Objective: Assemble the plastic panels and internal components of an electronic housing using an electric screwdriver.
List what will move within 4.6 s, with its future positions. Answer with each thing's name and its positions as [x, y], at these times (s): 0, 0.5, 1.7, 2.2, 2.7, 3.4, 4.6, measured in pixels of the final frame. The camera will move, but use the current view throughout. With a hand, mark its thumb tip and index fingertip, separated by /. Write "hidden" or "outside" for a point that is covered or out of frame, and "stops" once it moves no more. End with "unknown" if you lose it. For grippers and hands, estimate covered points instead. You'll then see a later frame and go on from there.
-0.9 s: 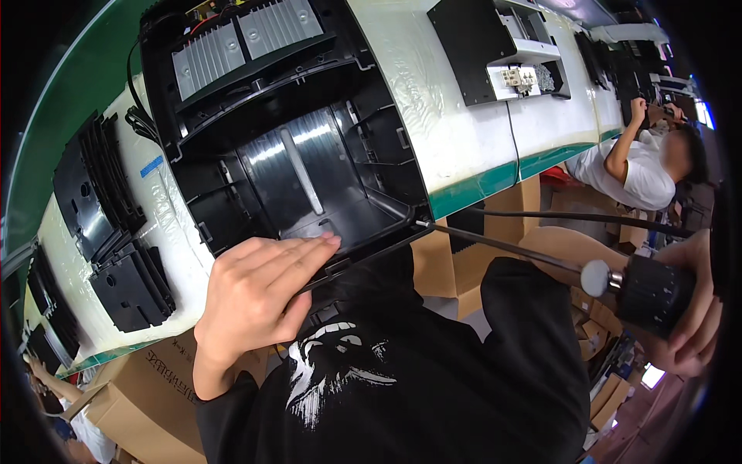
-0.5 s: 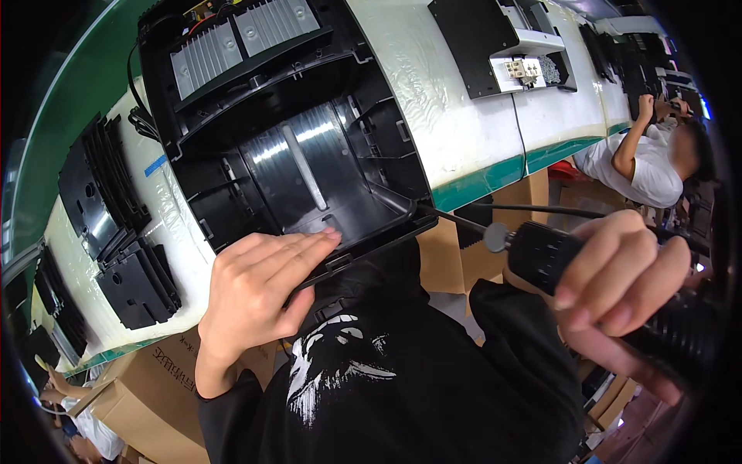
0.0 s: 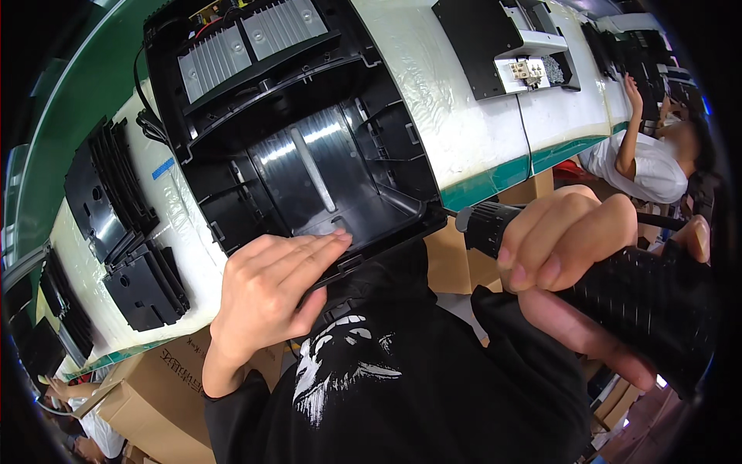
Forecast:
black plastic electronic housing: [294, 130] [291, 129] [307, 117] [314, 104] [311, 120] [305, 131] [299, 117]
black electric screwdriver: [591, 276] [581, 265] [653, 111] [619, 34] [681, 353] [412, 426] [281, 410]
left hand: [311, 286]/[342, 241] [318, 287]/[343, 242] [349, 270]/[336, 249] [361, 257]/[330, 253] [358, 258]/[328, 250] [348, 259]/[327, 254] [368, 270]/[339, 254]
right hand: [615, 377]/[607, 281] [597, 414]/[699, 219] [709, 179]/[661, 101] unknown

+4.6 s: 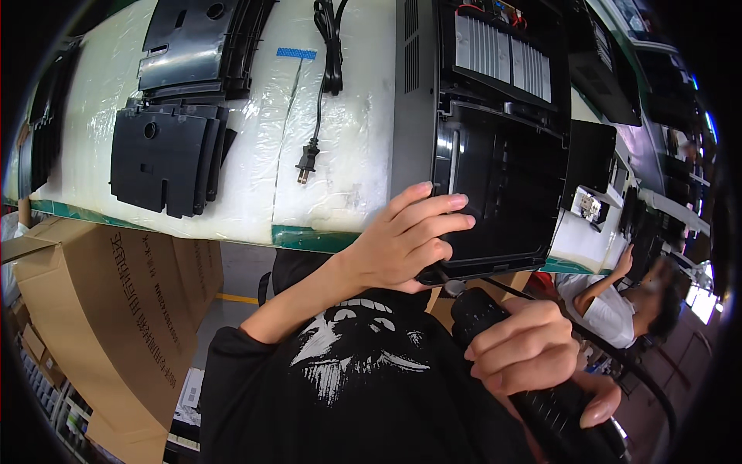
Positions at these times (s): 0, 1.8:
black plastic electronic housing: [485, 137] [456, 120]
black electric screwdriver: [522, 365] [594, 231]
left hand: [452, 278]/[438, 254] [357, 86]/[346, 64]
right hand: [566, 422]/[502, 390] [521, 278]/[521, 222]

